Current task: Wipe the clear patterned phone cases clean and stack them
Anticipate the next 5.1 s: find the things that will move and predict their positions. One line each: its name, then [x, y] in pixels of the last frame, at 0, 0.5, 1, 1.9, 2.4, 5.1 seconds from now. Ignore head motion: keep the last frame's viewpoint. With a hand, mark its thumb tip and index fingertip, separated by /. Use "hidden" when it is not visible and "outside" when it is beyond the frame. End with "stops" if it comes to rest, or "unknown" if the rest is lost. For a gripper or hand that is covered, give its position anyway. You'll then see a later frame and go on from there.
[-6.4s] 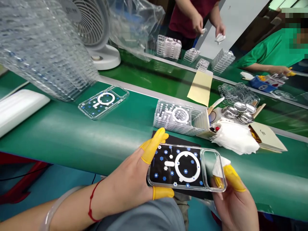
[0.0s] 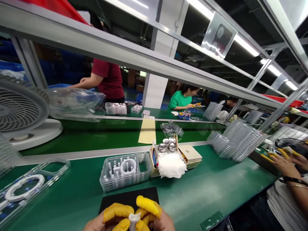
clear flower-patterned phone case: [127, 167] [127, 167] [127, 167] [137, 206] [134, 226] outside
small white wiping cloth: hidden hidden hidden [164, 148] hidden outside

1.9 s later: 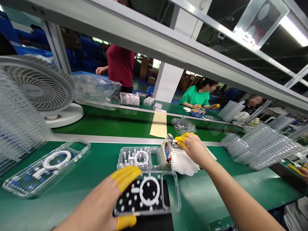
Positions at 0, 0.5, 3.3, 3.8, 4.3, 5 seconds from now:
clear flower-patterned phone case: [147, 192] [143, 208] [148, 219] stops
small white wiping cloth: [176, 143] hidden outside [134, 216] [136, 216] [136, 222]
left hand: [132, 213]/[138, 173] outside/[134, 196] outside/[132, 194] outside/[131, 194] stops
right hand: [183, 142]/[179, 142] [185, 147]/[185, 150] [148, 226]/[136, 229] [146, 222]/[134, 227] [147, 222]/[137, 229] [146, 221]/outside

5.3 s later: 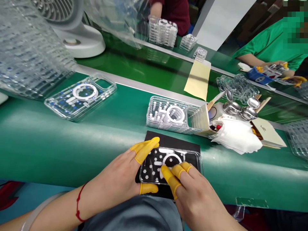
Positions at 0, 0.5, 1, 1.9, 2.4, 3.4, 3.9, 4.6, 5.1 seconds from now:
small white wiping cloth: [162, 172] [162, 171] [161, 162] [163, 173] [160, 164] [170, 160] [176, 157] [178, 154] [183, 154]
left hand: [153, 182]/[159, 145] [155, 184]/[159, 146] [154, 183]/[159, 147] [155, 185]/[160, 147] [155, 182]/[159, 148] [153, 190]/[151, 136] [154, 186]/[158, 145] [156, 182]/[157, 144] [155, 182]/[156, 144]
right hand: [177, 177]/[169, 190] [170, 178]/[160, 173] [168, 177]/[161, 175] [167, 180]/[161, 177] [168, 179]/[159, 171] [160, 159]/[152, 159] [189, 163]/[173, 161] [196, 162]/[182, 158] [199, 159]/[190, 164]

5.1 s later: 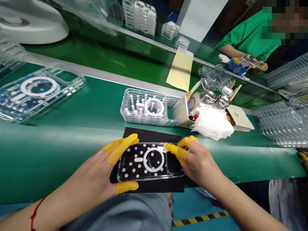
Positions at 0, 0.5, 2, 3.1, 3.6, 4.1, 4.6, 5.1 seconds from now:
clear flower-patterned phone case: [152, 160] [151, 161] [151, 161] [153, 157] [152, 158] [145, 166] [149, 163] [149, 162]
small white wiping cloth: [165, 148] [157, 170] [152, 176] [225, 99] [195, 119] [165, 139] [134, 159] [145, 171]
left hand: [136, 180]/[135, 141] [136, 180]/[136, 141] [137, 182]/[137, 142] [134, 171]/[139, 141] [140, 181]/[144, 142] [137, 193]/[134, 139] [132, 185]/[127, 137] [133, 184]/[133, 139]
right hand: [180, 151]/[172, 156] [166, 172]/[158, 173] [164, 166]/[163, 181] [221, 100]/[220, 99] unknown

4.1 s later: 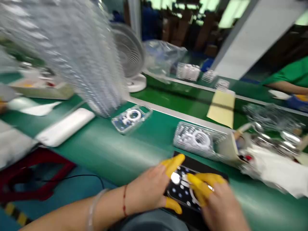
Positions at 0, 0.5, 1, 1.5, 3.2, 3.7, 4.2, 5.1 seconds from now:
clear flower-patterned phone case: [195, 191] [199, 187] [199, 185] [203, 186] [140, 106] [134, 114] [136, 114] [138, 113]
small white wiping cloth: [217, 170] [186, 179] [195, 196] [205, 198] [217, 184] hidden hidden hidden
left hand: [185, 217]/[186, 161] [177, 208]/[183, 158] [178, 207]/[187, 160] [183, 202]/[185, 162] [142, 130]/[130, 107] [134, 124]/[127, 109] [134, 124]/[128, 109] [234, 176]/[245, 165]

